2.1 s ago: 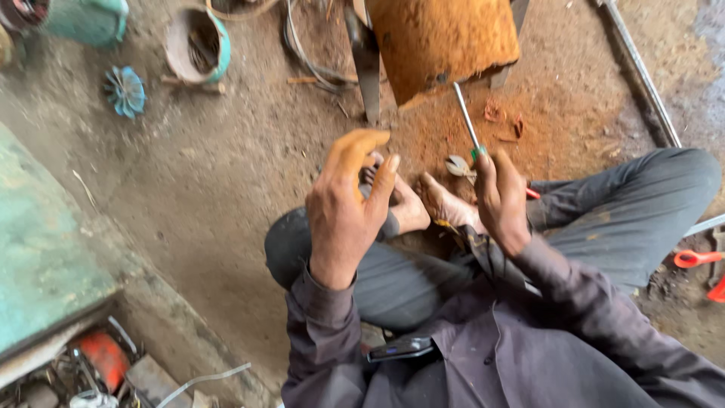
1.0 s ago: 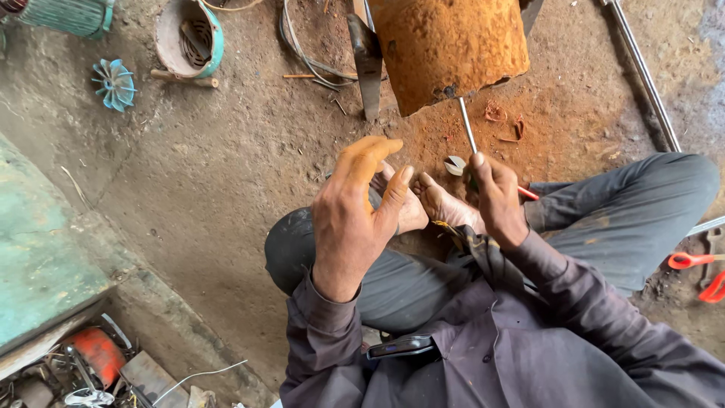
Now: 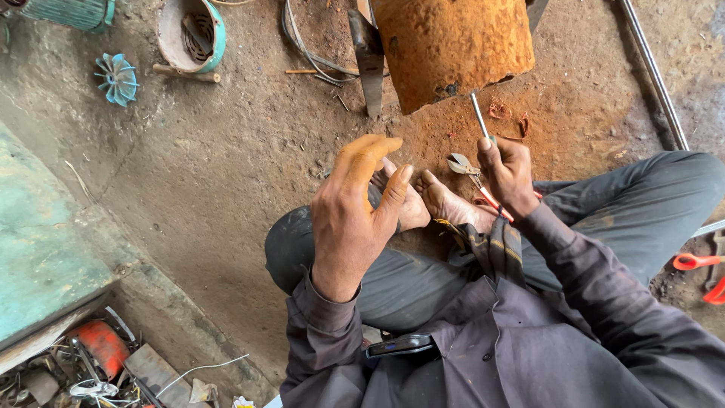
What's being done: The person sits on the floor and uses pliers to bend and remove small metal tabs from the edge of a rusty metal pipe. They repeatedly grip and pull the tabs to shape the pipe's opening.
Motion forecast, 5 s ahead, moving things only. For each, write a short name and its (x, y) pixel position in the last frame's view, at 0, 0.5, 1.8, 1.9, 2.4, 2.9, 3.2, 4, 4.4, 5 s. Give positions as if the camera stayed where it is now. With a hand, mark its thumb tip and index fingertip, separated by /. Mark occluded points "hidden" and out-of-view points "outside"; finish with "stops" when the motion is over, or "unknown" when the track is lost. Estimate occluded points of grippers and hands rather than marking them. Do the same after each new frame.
green-handled screwdriver: (486, 135) (486, 93) (479, 108) (487, 96) (479, 138) (475, 108) (472, 101) (522, 140) (545, 131) (553, 120)
left hand: (412, 170)/(393, 141) (404, 163)/(389, 135) (411, 167)/(394, 138) (408, 161)/(391, 135) (415, 162)/(399, 133) (408, 160)/(391, 134) (414, 150)/(399, 126) (448, 148)/(433, 110) (451, 91)/(424, 56) (448, 86)/(424, 49)
right hand: (482, 138)/(486, 166) (466, 88)/(485, 98) (464, 93)/(475, 115) (457, 86)/(478, 93) (483, 147)/(475, 170) (468, 109)/(470, 130) (465, 102)/(469, 123) (504, 123)/(517, 132) (503, 155)/(529, 128) (475, 211)/(485, 178)

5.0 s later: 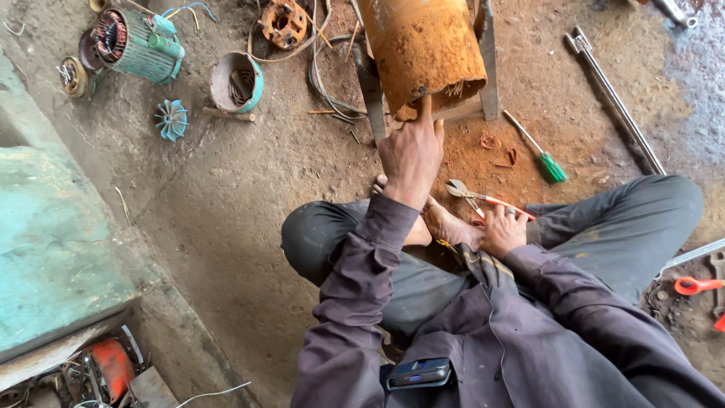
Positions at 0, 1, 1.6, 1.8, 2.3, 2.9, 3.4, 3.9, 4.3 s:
red-handled cutting pliers: (481, 204) (486, 204) (489, 196) (494, 202) (500, 202) (510, 206) (504, 208) (478, 143) (483, 135)
left hand: (440, 117)/(420, 88) (447, 111)/(455, 101) (458, 116)/(446, 86) (450, 125)/(440, 83) (428, 115)/(447, 99) (434, 116)/(450, 106) (443, 121)/(447, 107) (437, 119)/(427, 95) (445, 117)/(435, 96)
right hand: (474, 234)/(482, 203) (482, 215)/(483, 193) (485, 222)/(466, 199) (491, 237)/(473, 217) (499, 239)/(483, 209) (510, 249)/(493, 213) (506, 244)/(503, 197) (496, 180)/(481, 161) (495, 173)/(482, 151)

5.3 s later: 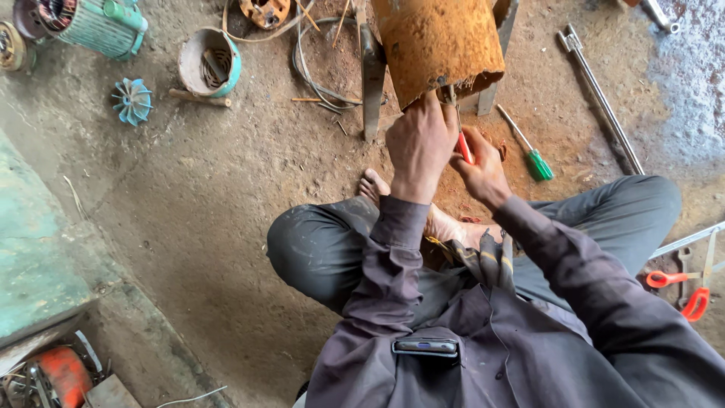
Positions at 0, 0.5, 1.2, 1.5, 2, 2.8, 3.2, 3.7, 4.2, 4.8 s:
red-handled cutting pliers: (459, 131) (457, 124) (487, 180) (496, 199) (502, 207) (502, 211) (503, 213) (499, 214) (484, 155) (468, 139)
left hand: (446, 102)/(435, 105) (442, 106)/(428, 104) (429, 114)/(424, 78) (399, 120)/(411, 81) (451, 122)/(428, 98) (470, 118)/(473, 123) (493, 131)/(481, 127) (443, 125)/(430, 102) (435, 133)/(425, 92) (451, 140)/(427, 104)
right hand: (449, 152)/(450, 127) (457, 160)/(454, 151) (474, 210)/(477, 191) (488, 230)/(496, 205) (495, 240)/(502, 208) (498, 245)/(507, 212) (497, 248)/(508, 215) (503, 258)/(494, 223) (490, 209)/(483, 168) (480, 184)/(456, 167)

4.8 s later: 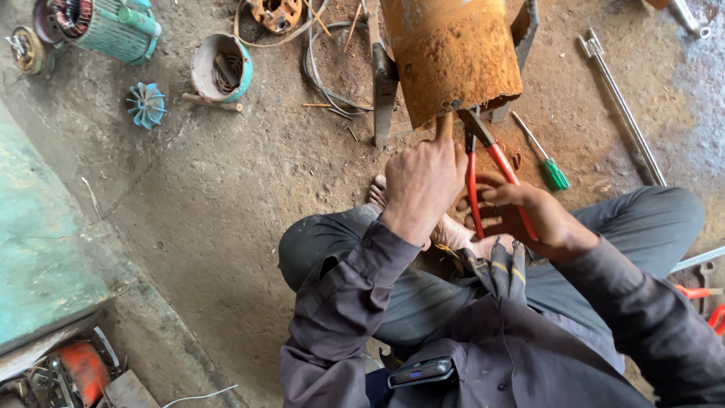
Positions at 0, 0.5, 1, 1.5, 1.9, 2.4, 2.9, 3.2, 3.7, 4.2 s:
red-handled cutting pliers: (481, 150) (475, 147) (470, 141) (471, 153) (469, 158) (472, 157) (473, 156) (471, 148) stops
left hand: (464, 151)/(440, 113) (455, 138)/(432, 116) (458, 133)/(437, 127) (463, 130)/(438, 137) (455, 128)/(438, 137) (461, 132)/(439, 140) (457, 129)/(435, 139) (455, 129)/(437, 138) (457, 129)/(437, 137) (452, 125)/(435, 131)
right hand: (493, 197)/(468, 178) (470, 182)/(470, 146) (463, 158)/(465, 118) (472, 191)/(459, 166) (474, 201)/(454, 175) (478, 199)/(455, 177) (479, 199)/(459, 180) (471, 185)/(462, 167) (462, 172)/(459, 148) (460, 181)/(468, 159)

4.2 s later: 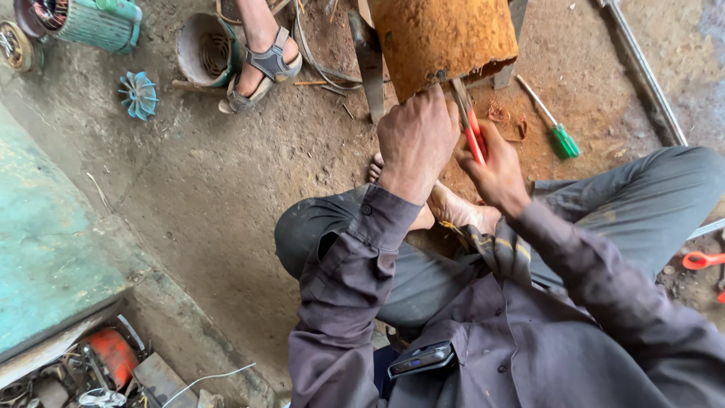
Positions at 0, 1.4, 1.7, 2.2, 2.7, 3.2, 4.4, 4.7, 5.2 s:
red-handled cutting pliers: (469, 118) (507, 190) (514, 183) (537, 163) (516, 173) (480, 112) (471, 112) (469, 104) (490, 148)
left hand: (449, 95)/(432, 103) (472, 116)/(452, 82) (487, 119)/(452, 54) (483, 105)/(457, 53) (441, 110)/(422, 65) (442, 115)/(423, 62) (445, 109)/(421, 79) (451, 90)/(431, 83) (435, 102)/(428, 63)
right hand: (462, 155)/(469, 131) (506, 229)/(517, 193) (511, 222)/(522, 189) (523, 200)/(535, 167) (510, 216)/(506, 187) (485, 162)/(466, 146) (460, 139)/(459, 112) (462, 119)/(462, 121) (483, 176)/(487, 160)

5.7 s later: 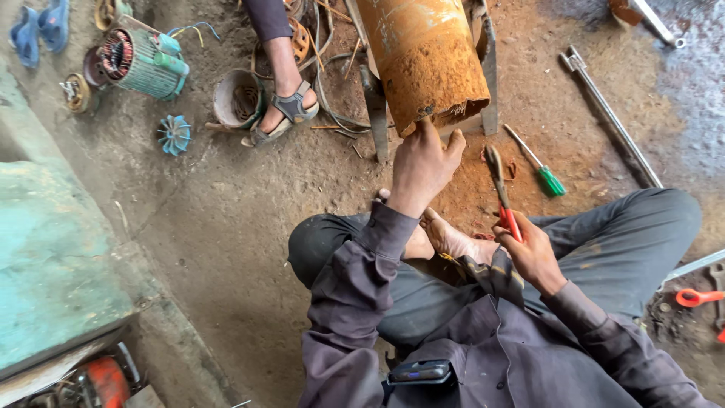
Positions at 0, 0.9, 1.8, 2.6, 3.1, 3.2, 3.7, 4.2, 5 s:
red-handled cutting pliers: (504, 202) (498, 199) (474, 155) (470, 155) (477, 158) (478, 159) (475, 154) (466, 156) (462, 139)
left hand: (460, 130)/(433, 124) (472, 158)/(457, 124) (455, 162)/(432, 119) (444, 143)/(429, 133) (449, 141)/(436, 134) (447, 146)/(436, 145) (457, 133)/(458, 154) (452, 132)/(453, 132) (443, 134)/(448, 136)
right hand: (496, 228)/(497, 212) (497, 231)/(495, 215) (488, 185)/(468, 195) (475, 187)/(454, 189) (482, 195)/(469, 190) (485, 196)/(472, 190) (482, 189)/(477, 195) (460, 176)/(464, 164) (451, 160)/(470, 127)

